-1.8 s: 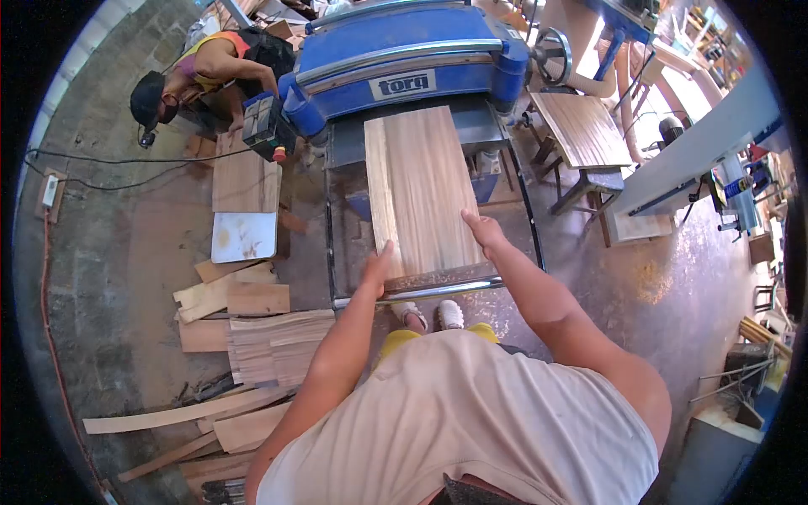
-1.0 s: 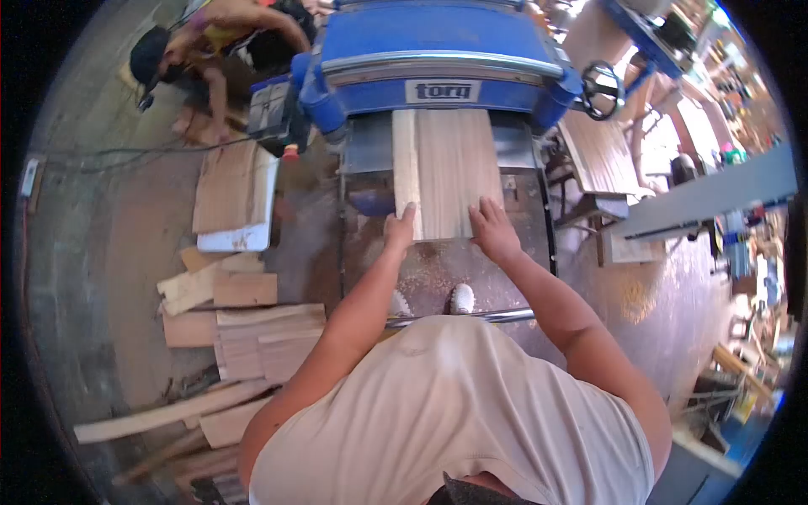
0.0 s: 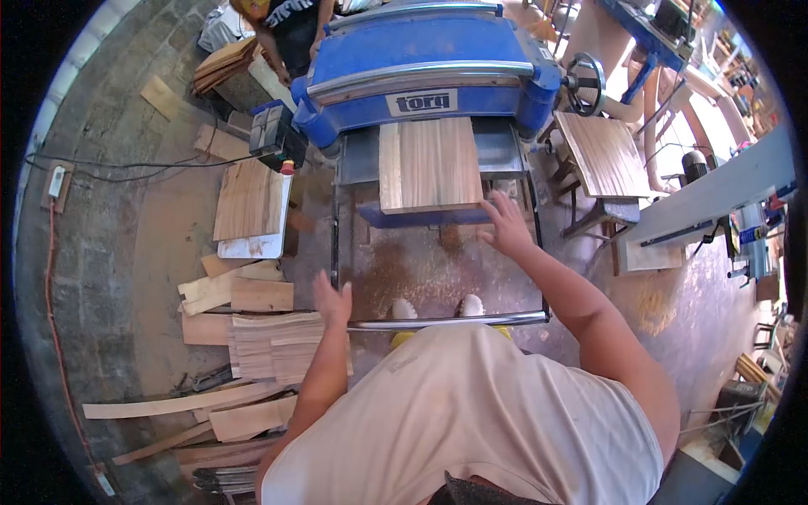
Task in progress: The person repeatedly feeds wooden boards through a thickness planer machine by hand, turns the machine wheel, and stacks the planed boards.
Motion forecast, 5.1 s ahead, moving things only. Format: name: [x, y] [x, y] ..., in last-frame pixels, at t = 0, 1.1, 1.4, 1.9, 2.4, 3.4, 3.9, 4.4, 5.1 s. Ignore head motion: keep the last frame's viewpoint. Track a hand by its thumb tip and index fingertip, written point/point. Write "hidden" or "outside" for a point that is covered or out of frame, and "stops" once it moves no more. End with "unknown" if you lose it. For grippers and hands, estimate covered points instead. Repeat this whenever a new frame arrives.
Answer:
left hand: [348, 284]/[323, 271] [345, 288]/[332, 294] [344, 288]/[332, 294] [343, 288]/[332, 297] [343, 288]/[334, 297] [342, 288]/[334, 298] [343, 287]/[336, 298] [347, 292]/[340, 291] [285, 360]/[275, 361]
right hand: [481, 234]/[485, 200] [517, 263]/[519, 251] [518, 261]/[519, 251] [518, 260]/[520, 253] [518, 260]/[519, 253] [518, 259]/[519, 252] [515, 261]/[516, 253] [336, 279]/[331, 260] [321, 268]/[325, 261]

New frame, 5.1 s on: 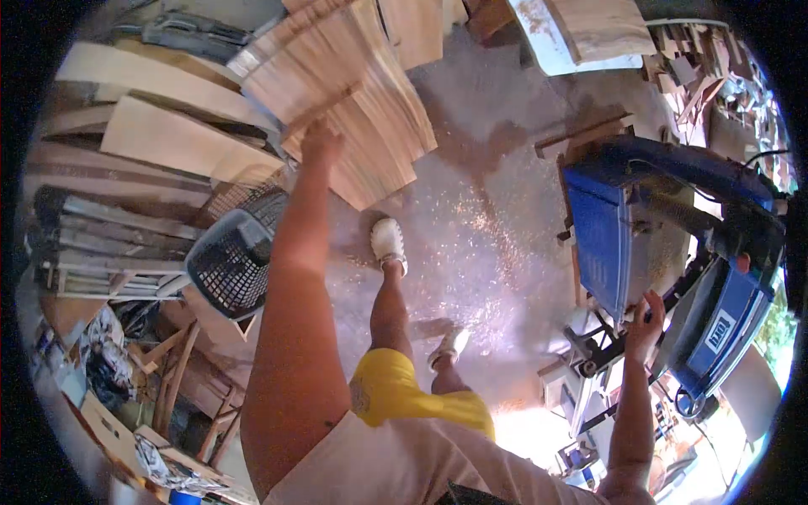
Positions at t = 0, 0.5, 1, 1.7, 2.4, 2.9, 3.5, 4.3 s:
wooden board with dark knot: [357, 151] [363, 148] [394, 184] outside [636, 442] [652, 411] [657, 432] [670, 450]
left hand: [342, 136]/[322, 116] [337, 136]/[320, 117] [372, 201]/[367, 185] outside [592, 455]/[590, 426] [618, 415]/[615, 397] [639, 402]/[650, 376] [665, 420]/[663, 410]
right hand: [643, 300]/[646, 297] [641, 302]/[644, 298] [637, 305]/[646, 299] [647, 382]/[669, 354] [655, 413]/[655, 402] [634, 410]/[632, 395] [625, 453]/[622, 442] [609, 467]/[637, 469]

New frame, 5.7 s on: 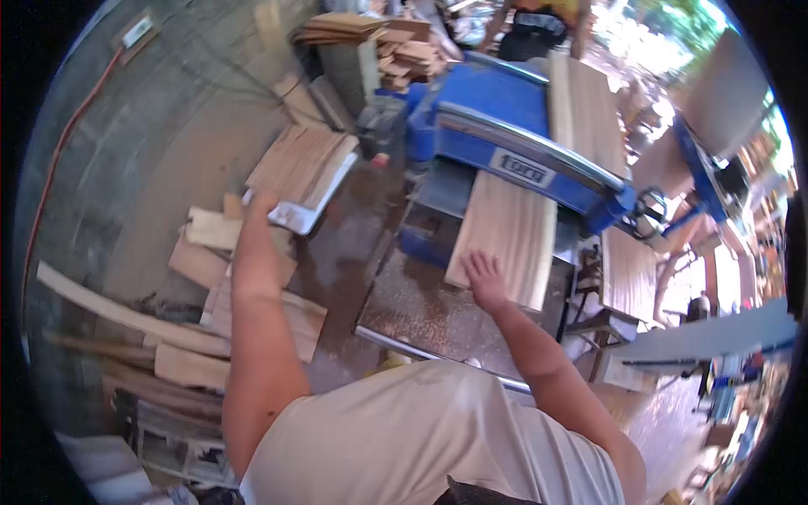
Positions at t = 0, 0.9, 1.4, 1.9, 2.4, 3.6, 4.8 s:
wooden board with dark knot: [505, 237] [515, 225] [513, 209] [513, 209] [513, 209] [513, 209] hidden
left hand: [274, 197]/[271, 199] [273, 214]/[260, 200] [281, 204]/[278, 207] [291, 205]/[288, 211] [361, 261]/[362, 266] [326, 259]/[323, 252] [262, 364]/[265, 360]
right hand: [469, 285]/[461, 260] [482, 255]/[475, 229] [516, 356]/[529, 331] [509, 391]/[514, 374] [514, 392]/[514, 380] [513, 388]/[511, 378] [315, 273]/[304, 249]

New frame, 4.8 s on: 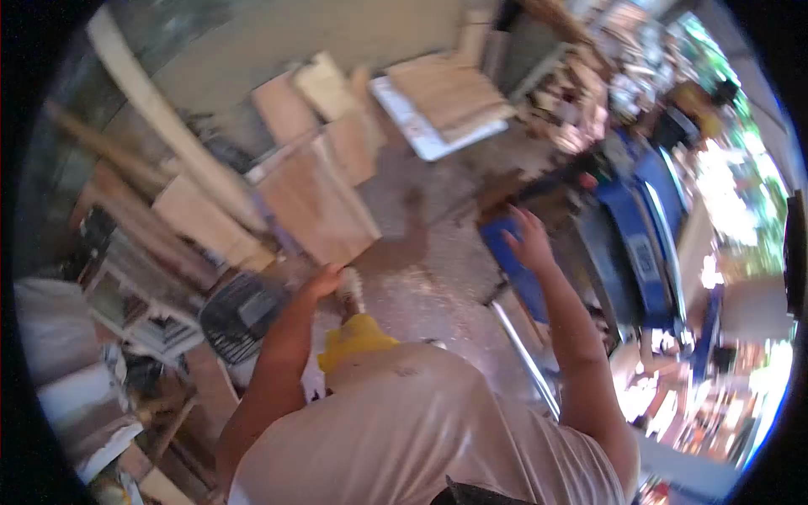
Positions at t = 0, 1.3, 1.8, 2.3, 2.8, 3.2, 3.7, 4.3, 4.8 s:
wide wavy-grained wooden slab: [318, 205] [317, 188] [359, 242] [355, 273] [341, 278] [345, 271] [446, 339] [516, 389] [559, 355]
left hand: [345, 275]/[346, 271] [304, 195]/[294, 172] [343, 276]/[341, 257] [327, 303]/[334, 314] [304, 300]/[315, 311] [302, 298]/[311, 313] [360, 351]/[357, 355] [449, 385]/[433, 376] [503, 338]/[504, 321]
right hand: [509, 235]/[514, 207] [515, 265]/[532, 256] [399, 213]/[400, 221] [393, 267]/[394, 274] [375, 281]/[384, 291] [391, 303]/[400, 304] [462, 433]/[472, 415] [473, 452]/[477, 445] [509, 418]/[508, 413]

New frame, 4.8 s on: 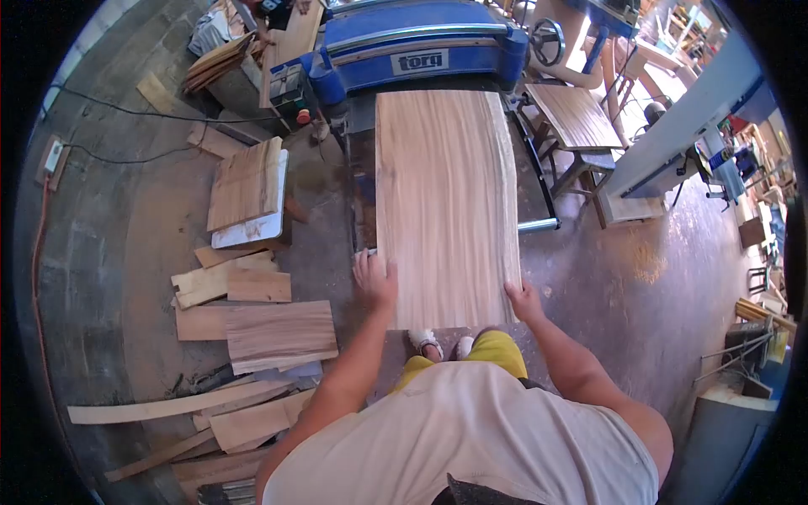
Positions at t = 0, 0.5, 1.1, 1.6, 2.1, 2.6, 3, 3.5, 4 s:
wide wavy-grained wooden slab: [446, 208] [447, 188] [459, 151] [444, 141] [437, 136] [434, 123] stops
left hand: [392, 263]/[376, 256] [388, 230]/[374, 230] [409, 197]/[395, 184] [400, 173]/[387, 166] [397, 157]/[383, 151] [396, 209]/[387, 213] [396, 221]/[390, 233] [393, 221]/[387, 232] [395, 240]/[390, 240]
right hand: [506, 286]/[508, 282] [506, 258]/[509, 258] [521, 194]/[520, 199] [507, 177]/[507, 180] [501, 160]/[500, 164] [514, 188]/[516, 158] [530, 241]/[518, 215] [528, 234]/[523, 221] [342, 224]/[332, 213]

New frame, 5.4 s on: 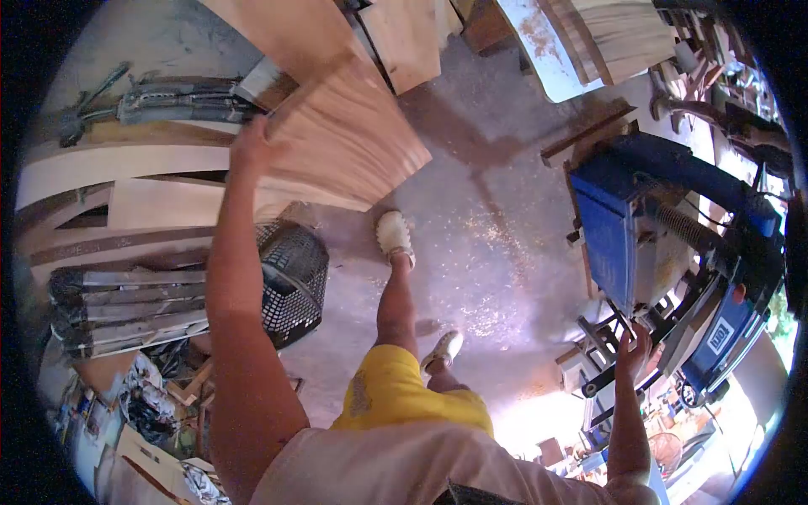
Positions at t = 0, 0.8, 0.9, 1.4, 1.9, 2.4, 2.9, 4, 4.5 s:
wide wooden slab with rough pale edge: [347, 136] [439, 252] [440, 256] [419, 275] [428, 325] [531, 356] [564, 393] [618, 366] [623, 367]
left hand: [286, 145]/[267, 121] [445, 335]/[442, 313] [443, 338]/[437, 321] [368, 297]/[375, 300] [367, 380]/[361, 371] [435, 447]/[431, 424] [523, 456]/[521, 443] [593, 415]/[599, 402] [604, 412]/[617, 394]
right hand: [627, 333]/[634, 327] [493, 250]/[498, 250] [488, 263]/[496, 265] [472, 299]/[471, 306] [486, 402]/[499, 391] [529, 486]/[542, 468] [526, 467]/[528, 456] [583, 441]/[578, 434] [602, 431]/[610, 427]

